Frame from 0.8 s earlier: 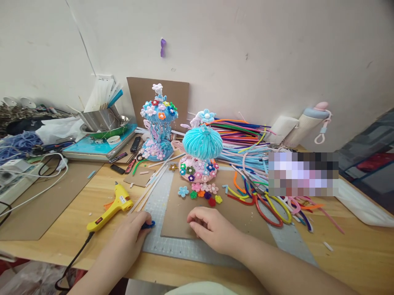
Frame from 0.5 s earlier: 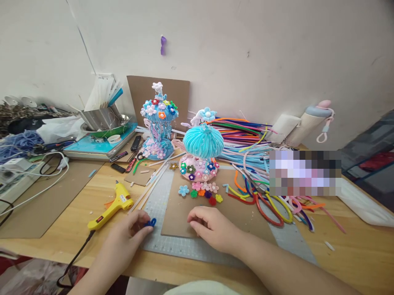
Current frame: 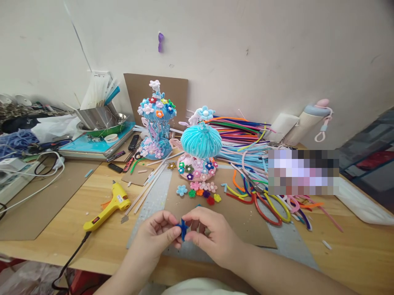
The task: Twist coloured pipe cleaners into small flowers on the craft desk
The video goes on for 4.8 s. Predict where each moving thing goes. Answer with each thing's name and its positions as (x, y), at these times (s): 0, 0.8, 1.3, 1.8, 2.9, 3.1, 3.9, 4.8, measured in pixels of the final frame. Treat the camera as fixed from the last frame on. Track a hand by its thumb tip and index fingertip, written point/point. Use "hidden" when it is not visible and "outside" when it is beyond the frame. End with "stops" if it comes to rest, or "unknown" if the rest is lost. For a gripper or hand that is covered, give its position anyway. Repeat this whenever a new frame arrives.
dark blue pipe cleaner flower: (183, 229) (185, 221) (184, 222) (142, 220) (138, 222) (137, 222) (145, 221) (145, 220)
left hand: (185, 228)/(177, 227) (188, 226)/(185, 218) (188, 225)/(187, 225) (148, 222)/(148, 223) (144, 224)/(147, 232) (144, 224)/(145, 229) (142, 227)/(145, 222) (142, 226)/(147, 219)
right hand: (186, 239)/(182, 224) (188, 221)/(190, 222) (188, 220)/(191, 222) (192, 212)/(190, 212) (191, 217)/(189, 220) (190, 219)/(189, 221) (190, 223)/(189, 226) (190, 224)/(187, 227)

